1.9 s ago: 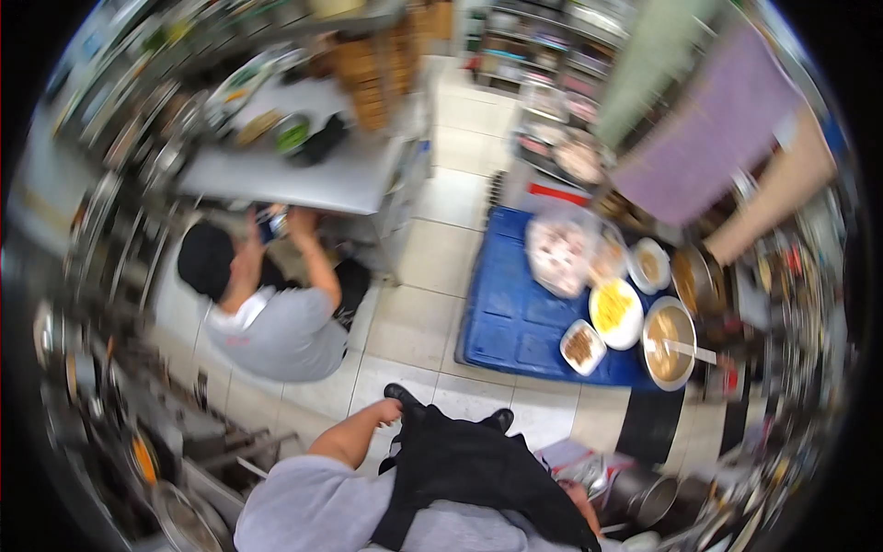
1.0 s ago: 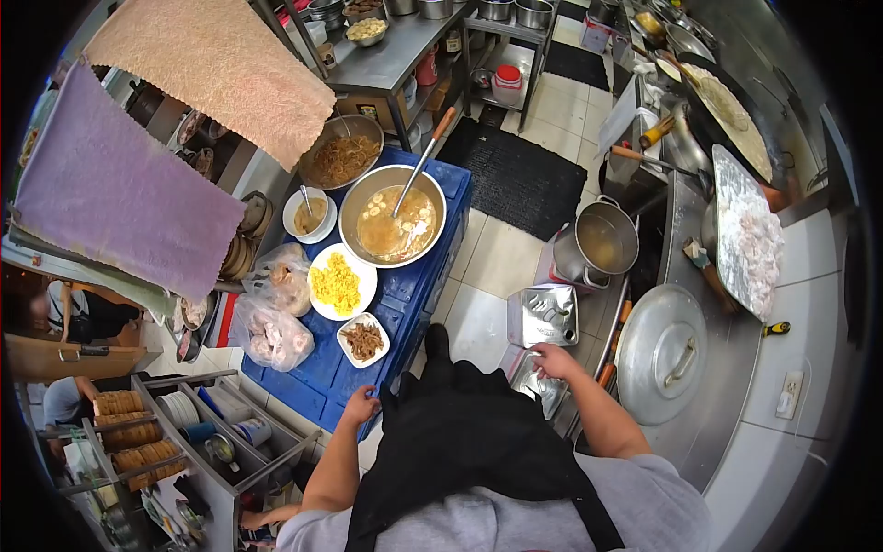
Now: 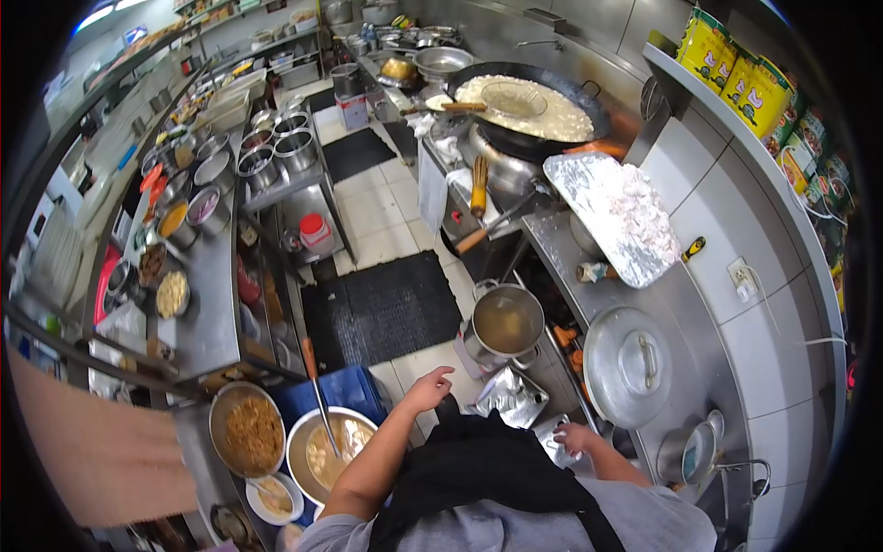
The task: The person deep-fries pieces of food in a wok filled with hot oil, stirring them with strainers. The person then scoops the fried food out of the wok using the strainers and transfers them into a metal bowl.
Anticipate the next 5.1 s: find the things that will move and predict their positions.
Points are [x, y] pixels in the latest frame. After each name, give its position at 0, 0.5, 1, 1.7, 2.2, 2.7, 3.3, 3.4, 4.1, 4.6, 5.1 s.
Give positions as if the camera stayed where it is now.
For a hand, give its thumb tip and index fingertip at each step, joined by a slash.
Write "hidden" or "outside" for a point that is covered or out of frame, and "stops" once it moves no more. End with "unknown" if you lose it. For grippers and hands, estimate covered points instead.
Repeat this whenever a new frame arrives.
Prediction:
wire spider strainer with wooden handle: [508, 101] [508, 101] [508, 101] [516, 97] [511, 45] [509, 47] [519, 68] [522, 72] [507, 75] [493, 68] [507, 57]
fine mesh strainer with metal handle: [516, 101] [516, 101] [516, 101] [521, 97] [560, 91] [599, 87] [577, 122] [562, 133] [562, 67] [559, 79] [552, 102]
left hand: [446, 389]/[449, 373] [370, 315]/[374, 310] [385, 140]/[386, 138] [482, 85]/[484, 100] [458, 55]/[462, 55] [456, 47]/[466, 37] [473, 65]/[485, 60] [478, 67]/[488, 63] [477, 70]/[480, 66] [452, 67]/[461, 61] [460, 74]/[469, 60]
right hand: [559, 447]/[551, 438] [491, 281]/[488, 279] [440, 106]/[438, 116] [497, 101]/[499, 101] [495, 99]/[504, 97] [563, 92]/[574, 80] [572, 108]/[576, 110] [554, 109]/[556, 112] [515, 85]/[520, 84] [487, 84]/[495, 86] [482, 115]/[488, 113]

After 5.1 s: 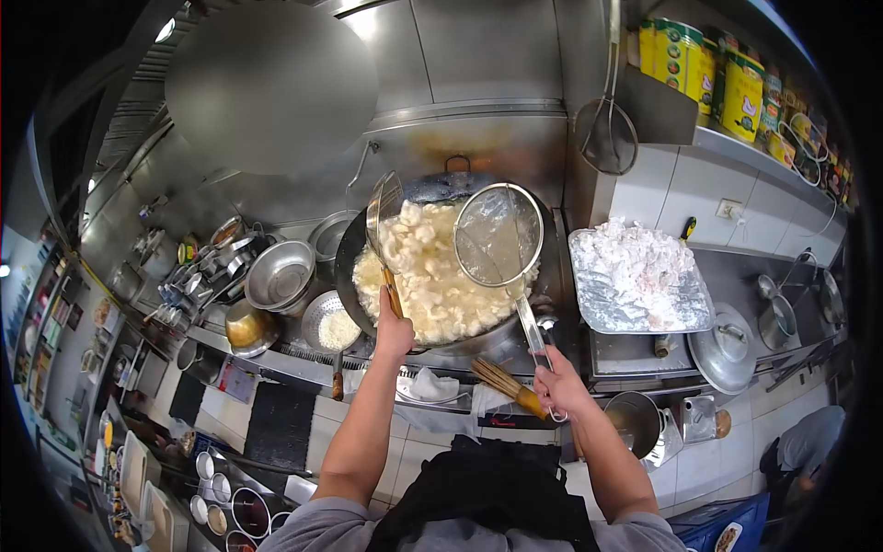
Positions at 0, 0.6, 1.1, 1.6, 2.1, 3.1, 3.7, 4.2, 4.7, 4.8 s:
wire spider strainer with wooden handle: [385, 225] [367, 213] [289, 332] [239, 306] [217, 246] [328, 235] [316, 234] [325, 226] [349, 230] [351, 229]
fine mesh strainer with metal handle: [499, 239] [513, 261] [369, 269] [306, 295] [294, 256] [501, 224] [491, 250] [497, 252] [444, 275] [442, 257]
left hand: [405, 325]/[381, 288] [378, 324]/[355, 284] [311, 378]/[290, 356] [263, 362]/[242, 337] [248, 354]/[227, 331] [317, 333]/[307, 301] [305, 332]/[295, 301] [317, 312]/[305, 282] [355, 302]/[340, 275] [364, 303]/[345, 281]
right hand: [538, 370]/[533, 357] [553, 387]/[545, 370] [433, 403]/[436, 376] [362, 383]/[352, 357] [344, 372]/[343, 342] [550, 314]/[543, 267] [537, 330]/[537, 294] [549, 233]/[560, 230] [491, 300]/[494, 300] [466, 290]/[470, 288]

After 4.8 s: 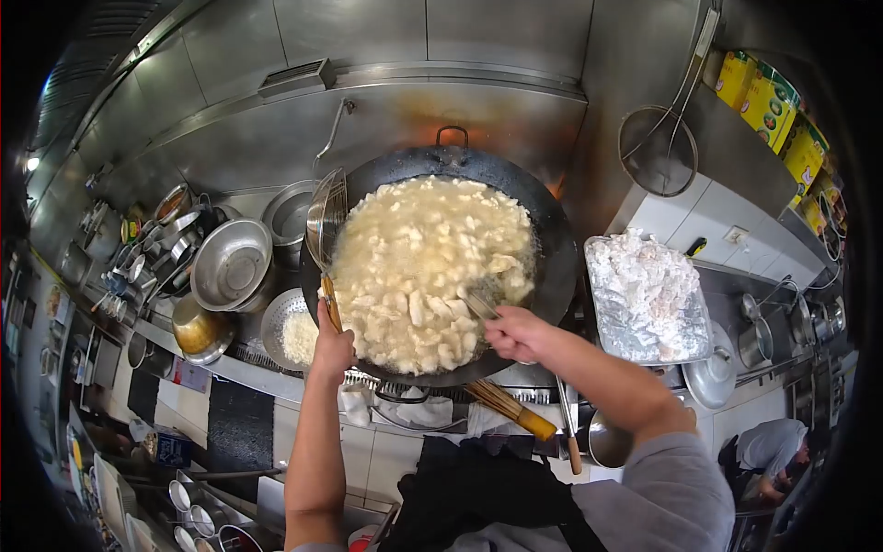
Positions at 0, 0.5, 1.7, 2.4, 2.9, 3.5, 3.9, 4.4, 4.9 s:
wire spider strainer with wooden handle: [326, 226] [320, 261] [164, 272] [281, 340] [309, 369] hidden hidden hidden hidden
fine mesh strainer with metal handle: [459, 283] [437, 238] [254, 259] [267, 337] [313, 362] hidden hidden hidden hidden
left hand: [350, 337]/[321, 302] [370, 374]/[338, 336] [214, 398]/[185, 360] [285, 424]/[283, 406] [278, 433]/[267, 424] [553, 530]/[557, 524] [568, 498]/[566, 496] [632, 494]/[627, 492] [705, 489]/[700, 490]
right hand: [487, 325]/[491, 322] [483, 317]/[479, 303] [331, 395]/[330, 357] [327, 424]/[321, 394] [456, 499]/[453, 477] outside outside [635, 549]/[632, 546] [704, 529]/[702, 525]

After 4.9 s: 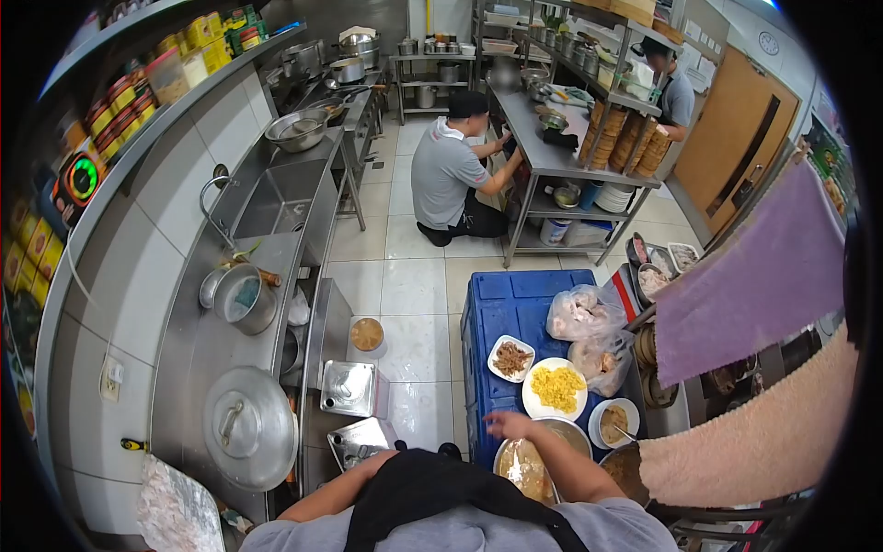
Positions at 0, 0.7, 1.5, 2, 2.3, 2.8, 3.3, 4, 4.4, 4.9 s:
left hand: [405, 468]/[409, 464] [333, 262]/[332, 253] [325, 249]/[325, 247] [348, 264]/[342, 271] [355, 309]/[349, 321] [363, 323]/[356, 329] [366, 418]/[360, 424] [469, 420]/[468, 431] [453, 468]/[450, 477] unknown
right hand: [488, 428]/[484, 418] [519, 327]/[524, 328] [459, 273]/[461, 276] [453, 230]/[454, 234] [405, 224]/[406, 225] [423, 253]/[423, 255] [392, 277]/[389, 280] [361, 345]/[361, 350] [348, 405]/[347, 415] [380, 514]/[382, 517]

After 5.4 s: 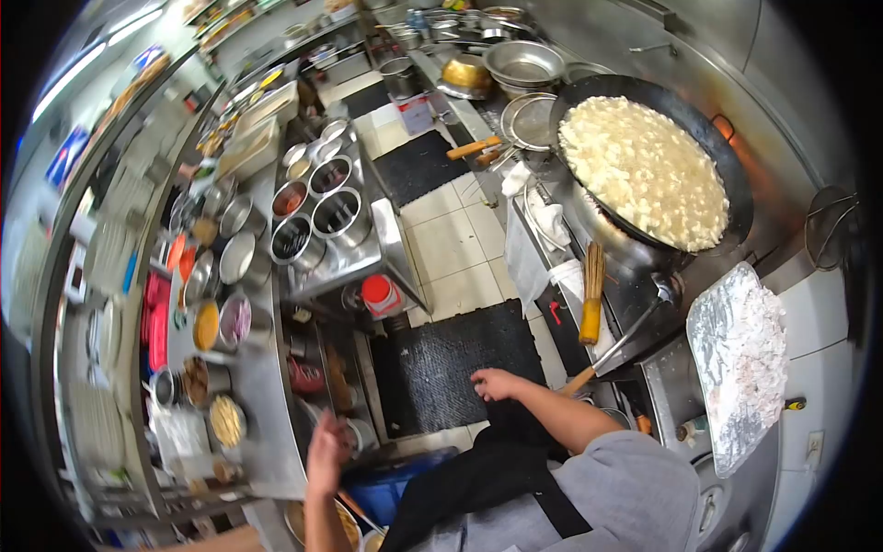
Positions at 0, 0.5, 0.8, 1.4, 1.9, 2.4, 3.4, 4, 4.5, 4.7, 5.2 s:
wire spider strainer with wooden handle: [527, 126] [527, 126] [527, 126] [527, 126] [532, 125] [502, 79] [610, 84] [632, 112] [628, 108] [612, 90] [519, 36]
fine mesh strainer with metal handle: [537, 123] [537, 123] [537, 123] [533, 128] [655, 65] [748, 183] [664, 155] [693, 128] [692, 112] [669, 83] [571, 24]
scoop of pale fried food pieces: hidden hidden hidden hidden hidden hidden [657, 139] [653, 118] [641, 117] [628, 98] [531, 37]
left hand: [334, 442]/[334, 422] [361, 377]/[364, 371] [350, 205]/[356, 196] [437, 131]/[436, 132] [489, 144]/[491, 149] [459, 121]/[461, 116] [563, 107]/[566, 93] [573, 108]/[577, 104] [562, 104]/[569, 103] [545, 88]/[554, 86] [487, 50]/[488, 45]
right hand: [476, 389]/[472, 381] [467, 213]/[480, 216] [464, 184]/[480, 192] [485, 137]/[489, 140] [579, 129]/[597, 127] [743, 222]/[750, 199] [650, 176]/[653, 175] [629, 155]/[651, 155] [633, 153]/[654, 138] [622, 125]/[638, 105] [549, 58]/[554, 40]

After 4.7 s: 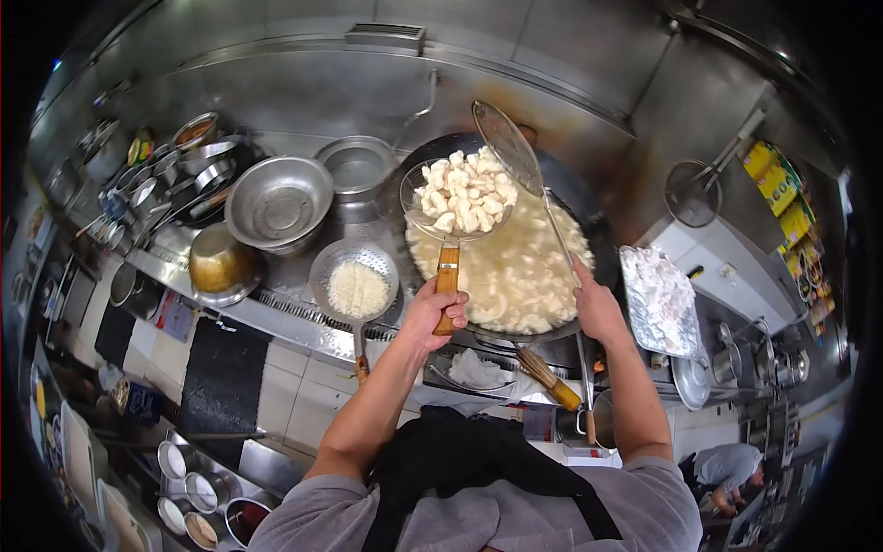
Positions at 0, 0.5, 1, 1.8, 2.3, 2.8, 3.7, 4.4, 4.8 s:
wire spider strainer with wooden handle: [455, 200] [274, 181] [237, 191] [430, 127] [447, 179] [484, 215] [516, 209] [494, 215] [373, 177]
fine mesh strainer with metal handle: [509, 152] [323, 117] [391, 83] [606, 238] [526, 252] [521, 205] [531, 188] [508, 193] [383, 146]
scoop of pale fried food pieces: [465, 192] [286, 169] [280, 210] stops
scoop of pale fried food pieces: hidden hidden hidden hidden hidden [536, 199] [540, 214] [495, 215] [368, 177]
left hand: [457, 294]/[454, 278] [296, 263]/[286, 250] [253, 256]/[234, 238] [397, 240]/[389, 198] [447, 257]/[439, 234] [513, 282]/[504, 269] [547, 273]/[539, 266] [503, 279]/[496, 268] [387, 263]/[380, 243]
right hand: [579, 293]/[577, 255] [389, 219]/[379, 184] [437, 223]/[437, 188] [670, 290]/[655, 264] [568, 282]/[563, 278] [577, 282]/[569, 268] [633, 272]/[612, 241] [613, 293]/[589, 259] [520, 242]/[478, 205]

